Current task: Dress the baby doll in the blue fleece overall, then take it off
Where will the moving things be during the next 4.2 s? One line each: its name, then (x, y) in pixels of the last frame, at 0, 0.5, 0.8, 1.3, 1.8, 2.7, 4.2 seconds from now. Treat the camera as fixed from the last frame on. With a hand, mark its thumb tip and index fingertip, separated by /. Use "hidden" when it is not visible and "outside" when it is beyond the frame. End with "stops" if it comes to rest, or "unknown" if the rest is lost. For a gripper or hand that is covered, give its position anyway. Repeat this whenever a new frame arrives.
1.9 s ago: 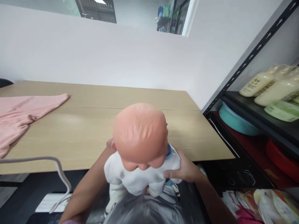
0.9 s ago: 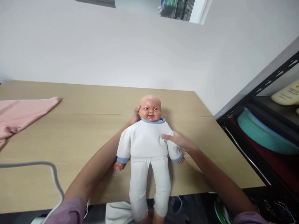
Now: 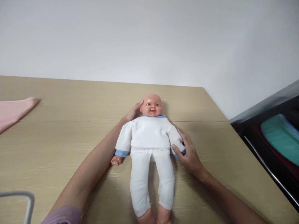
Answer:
baby doll: (150, 146) (150, 143) (150, 143) (150, 143) (150, 142) (150, 141) (152, 139)
left hand: (143, 101)/(153, 105) (143, 100)/(152, 106) (145, 102)/(150, 104) (144, 103)/(147, 102) (145, 103)/(148, 103) (146, 102)/(152, 103) (150, 149)/(138, 139)
right hand: (173, 145)/(177, 130) (174, 145)/(178, 130) (174, 145)/(178, 130) (174, 145)/(178, 131) (174, 145)/(178, 131) (174, 144)/(177, 131) (161, 155)/(167, 137)

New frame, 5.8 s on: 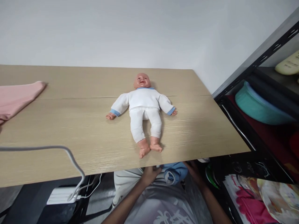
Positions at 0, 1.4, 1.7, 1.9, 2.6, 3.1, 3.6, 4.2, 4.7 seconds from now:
blue fleece overall: (175, 173) (151, 95) (147, 98) (146, 95) (153, 100) (142, 101) (143, 101) (151, 96) (145, 90)
left hand: (161, 166)/(159, 155) (142, 55)/(138, 51) (131, 43)/(127, 42) (138, 46)/(127, 43) (150, 96)/(151, 85) (143, 86)/(147, 80) (140, 87)/(139, 91) (141, 83)/(141, 96) (135, 74)/(137, 89)
right hand: (183, 159)/(181, 157) (152, 95)/(153, 58) (157, 107)/(149, 74) (150, 92)/(147, 85) (161, 67)/(170, 68) (154, 106)/(147, 97) (152, 114)/(143, 105) (160, 116)/(146, 106) (147, 110)/(142, 85)

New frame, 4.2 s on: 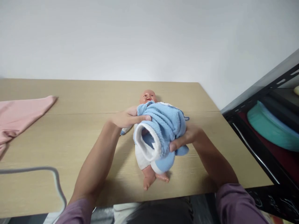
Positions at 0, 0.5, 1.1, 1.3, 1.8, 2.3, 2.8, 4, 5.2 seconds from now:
blue fleece overall: (162, 129) (156, 126) (155, 182) (153, 185) (151, 180) (152, 182) (151, 167) (159, 171) (161, 171)
left hand: (152, 118)/(149, 125) (148, 119)/(147, 123) (142, 176)/(141, 168) (142, 179)/(142, 176) (141, 180)/(139, 167) (140, 182)/(137, 172) (140, 174)/(137, 167) (160, 160)/(164, 142) (160, 162)/(163, 157)
right hand: (171, 153)/(154, 135) (158, 149)/(151, 115) (155, 178)/(149, 161) (152, 179)/(150, 165) (155, 180)/(151, 170) (157, 182)/(152, 174) (155, 174)/(153, 162) (164, 164)/(162, 149) (179, 180)/(168, 170)

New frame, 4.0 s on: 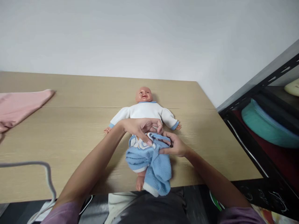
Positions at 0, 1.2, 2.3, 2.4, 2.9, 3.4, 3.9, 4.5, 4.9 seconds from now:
blue fleece overall: (152, 161) (153, 160) (153, 149) (154, 149) (156, 144) (160, 161) (167, 165) (164, 164) (162, 164)
left hand: (153, 148)/(157, 133) (152, 151)/(156, 148) (145, 150)/(146, 146) (147, 149)/(148, 148) (158, 145)/(152, 146) (162, 156)/(163, 151) (164, 159)/(161, 154) (159, 162)/(162, 150) (159, 162)/(166, 146)
right hand: (158, 155)/(156, 141) (170, 168)/(161, 160) unknown

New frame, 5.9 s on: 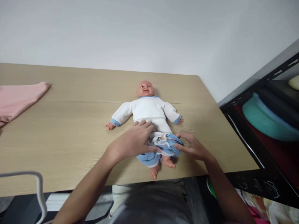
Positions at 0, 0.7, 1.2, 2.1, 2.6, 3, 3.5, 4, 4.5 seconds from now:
blue fleece overall: (160, 147) (156, 147) (153, 143) (150, 133) (149, 136) (149, 135) (148, 127) (149, 129) (150, 130)
left hand: (160, 151)/(153, 139) (141, 149)/(141, 145) (139, 136)/(138, 133) (141, 117)/(138, 118) (136, 123)/(134, 123) (135, 119)/(134, 118) (142, 111)/(142, 111) (132, 118)/(134, 116) (135, 120)/(134, 120)
right hand: (173, 146)/(174, 143) (167, 138)/(167, 134) (163, 132)/(163, 128) (159, 116)/(159, 118) (164, 119)/(160, 121) unknown

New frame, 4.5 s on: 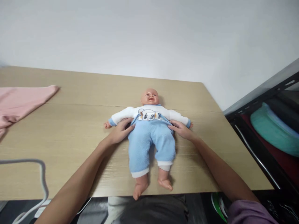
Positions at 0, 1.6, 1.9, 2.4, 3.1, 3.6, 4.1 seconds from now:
left hand: (137, 125)/(136, 125) (136, 119)/(140, 120) (135, 120)/(138, 120) (134, 118)/(137, 116) (137, 130)/(136, 123) unknown
right hand: (166, 126)/(167, 128) (170, 120)/(166, 120) (171, 120)/(168, 118) (168, 123)/(171, 122) (167, 130)/(167, 125) unknown

